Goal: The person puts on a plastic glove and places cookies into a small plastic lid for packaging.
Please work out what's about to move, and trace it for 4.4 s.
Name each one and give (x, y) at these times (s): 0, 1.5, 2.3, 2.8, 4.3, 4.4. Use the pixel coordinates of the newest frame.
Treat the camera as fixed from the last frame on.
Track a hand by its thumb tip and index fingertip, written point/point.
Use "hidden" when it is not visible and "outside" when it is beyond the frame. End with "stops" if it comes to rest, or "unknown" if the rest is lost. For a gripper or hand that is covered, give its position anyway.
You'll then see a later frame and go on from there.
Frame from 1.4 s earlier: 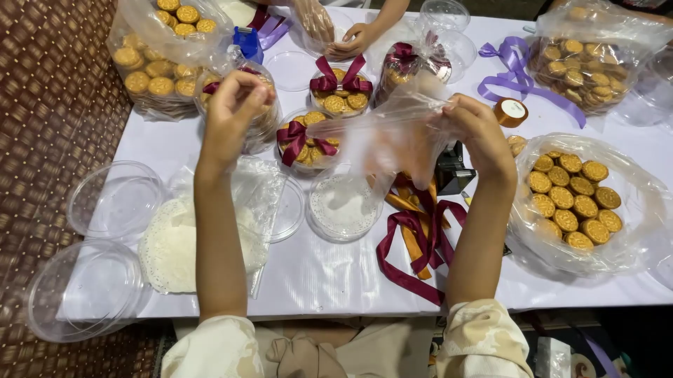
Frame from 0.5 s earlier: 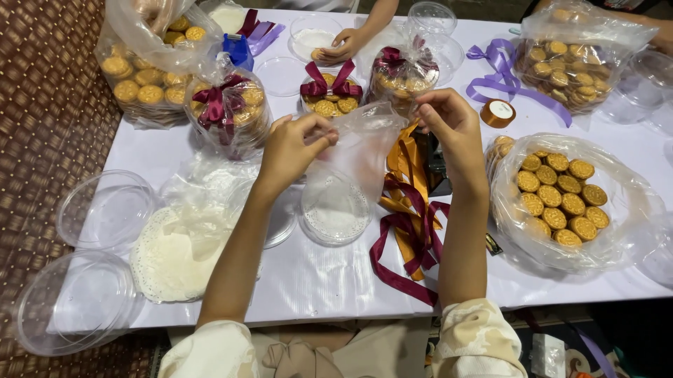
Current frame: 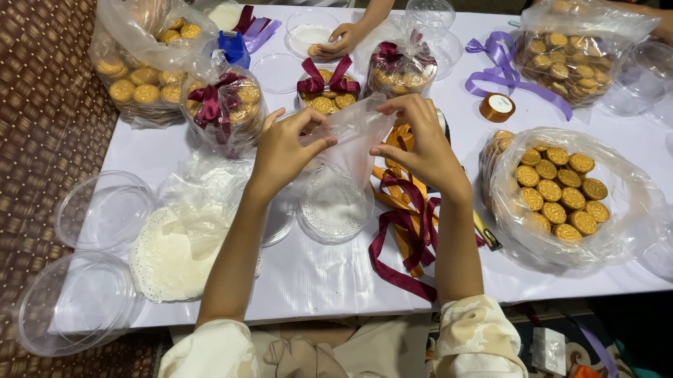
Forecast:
clear plastic glove: (353, 142) (360, 152) (365, 70) (328, 88) (381, 75) (379, 73)
left hand: (338, 143)/(329, 126) (360, 167)/(365, 128) (374, 155)/(375, 131) (358, 140)/(355, 136) (305, 112)/(284, 89) (302, 109)/(283, 88)
right hand: (368, 150)/(377, 112) (383, 143)/(363, 143) (419, 92)/(384, 80) (375, 117)/(344, 99) (437, 95)/(426, 53) (445, 92)/(426, 55)

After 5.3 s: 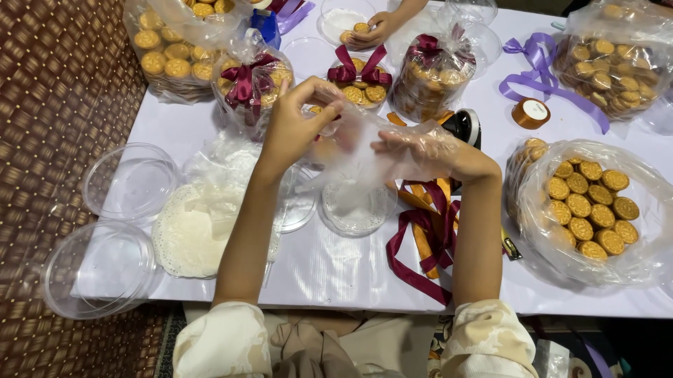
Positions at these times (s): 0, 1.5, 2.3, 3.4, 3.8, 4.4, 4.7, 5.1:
clear plastic glove: (373, 152) (356, 81) (377, 79) (372, 109) (381, 113) (396, 118) (401, 113) (417, 111)
left hand: (345, 107)/(341, 99) (372, 119)/(348, 61) (391, 157)/(390, 106) (392, 150)/(384, 142) (415, 162)/(403, 164) (429, 180)/(417, 184) (432, 183)/(421, 185) (427, 178)/(422, 186)
right hand: (418, 146)/(382, 136) (380, 141)/(374, 117) (415, 122)/(404, 96) (405, 122)/(375, 103) (400, 115)/(382, 88) (446, 108)/(406, 76) (429, 97)/(397, 73) (458, 99)/(420, 63)

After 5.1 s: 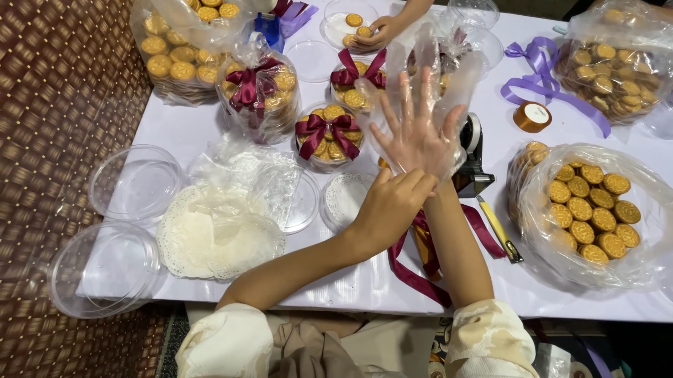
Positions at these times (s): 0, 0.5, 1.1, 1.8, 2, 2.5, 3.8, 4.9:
clear plastic glove: (421, 116) (424, 127) (446, 134) (439, 124) (433, 128) (445, 135) (433, 152) (430, 153)
left hand: (430, 182)/(425, 190) (436, 198)/(436, 211) (438, 222)/(428, 208) (414, 173)/(425, 181) (425, 193)/(432, 207) (465, 232)/(475, 218) (400, 138)/(385, 91) (402, 140)/(396, 131)
right hand: (461, 104)/(424, 68) (469, 102)/(438, 65) (432, 112)/(426, 96) (379, 116)/(422, 68) (371, 125)/(416, 73) (489, 99)/(465, 59) (477, 119)/(433, 63) (459, 124)/(425, 70)

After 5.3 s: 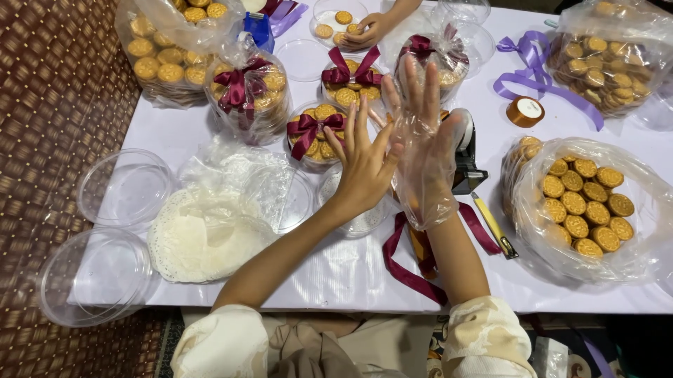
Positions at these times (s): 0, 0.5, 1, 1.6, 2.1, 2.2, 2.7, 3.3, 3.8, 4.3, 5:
clear plastic glove: (424, 147) (440, 142) (449, 138) (394, 164) (403, 162) (405, 162) (408, 145) (431, 166) (411, 173) (410, 182) (411, 204)
left hand: (401, 146)/(399, 121) (430, 182)/(403, 182) (434, 202)/(417, 207) (415, 159)/(400, 138) (411, 153)/(394, 121) (408, 151)/(410, 121) (427, 197)/(426, 190) (395, 148)/(402, 134) (358, 212)/(331, 166) (363, 237)/(319, 181) (361, 237)/(318, 181)
right hand: (458, 116)/(432, 62) (494, 105)/(469, 61) (520, 106)/(477, 51) (439, 109)/(400, 73) (420, 119)/(401, 88) (414, 115)/(399, 85) (397, 109)/(399, 81) (388, 171)/(379, 162) (366, 180)/(377, 177) (368, 174)/(368, 170) (375, 177)/(360, 160)

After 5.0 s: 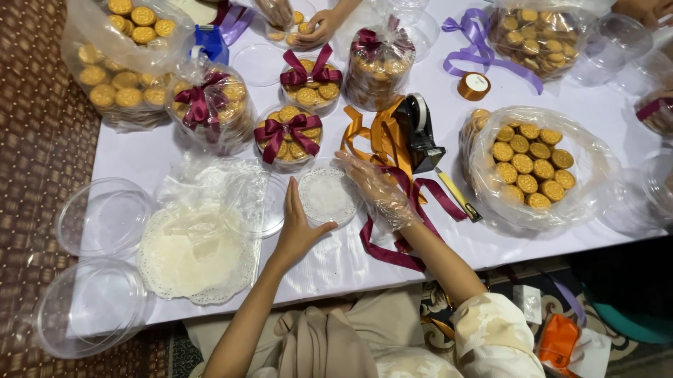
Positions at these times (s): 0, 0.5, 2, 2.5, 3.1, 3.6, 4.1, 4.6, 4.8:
clear plastic glove: (379, 189) (497, 157) (542, 167) (570, 183) (396, 187) (363, 191) (356, 189) stops
round golden cookie: hidden hidden hidden (553, 144) (355, 177) (323, 208) (320, 209) (315, 206) (314, 208)
right hand: (343, 171)/(328, 157) (467, 122)/(462, 106) (513, 146)/(521, 138) (561, 144)/(556, 135) (359, 166)/(348, 154) (333, 205)/(314, 196) (327, 203)/(308, 195) (317, 202)/(307, 197) (316, 202)/(307, 198)

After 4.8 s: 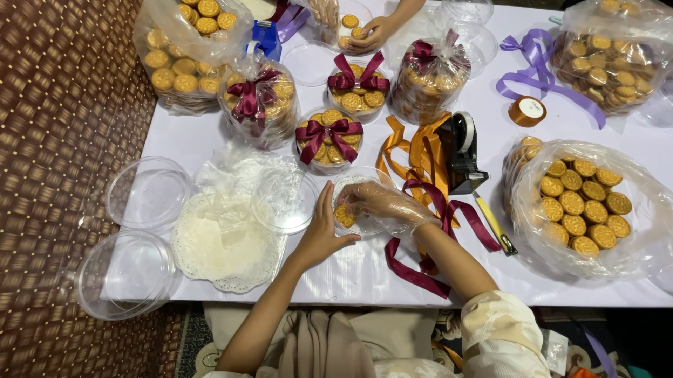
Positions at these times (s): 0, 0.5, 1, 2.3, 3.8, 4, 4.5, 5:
clear plastic glove: (387, 205) (385, 207) (386, 204) (382, 208) (516, 185) (601, 201) (631, 228) (631, 226)
right hand: (347, 210)/(339, 204) (350, 216)/(340, 206) (353, 228)/(340, 205) (351, 229)/(338, 210) (463, 170)/(464, 158) (553, 172)/(554, 165) (583, 206)/(586, 190) (580, 210)/(586, 189)

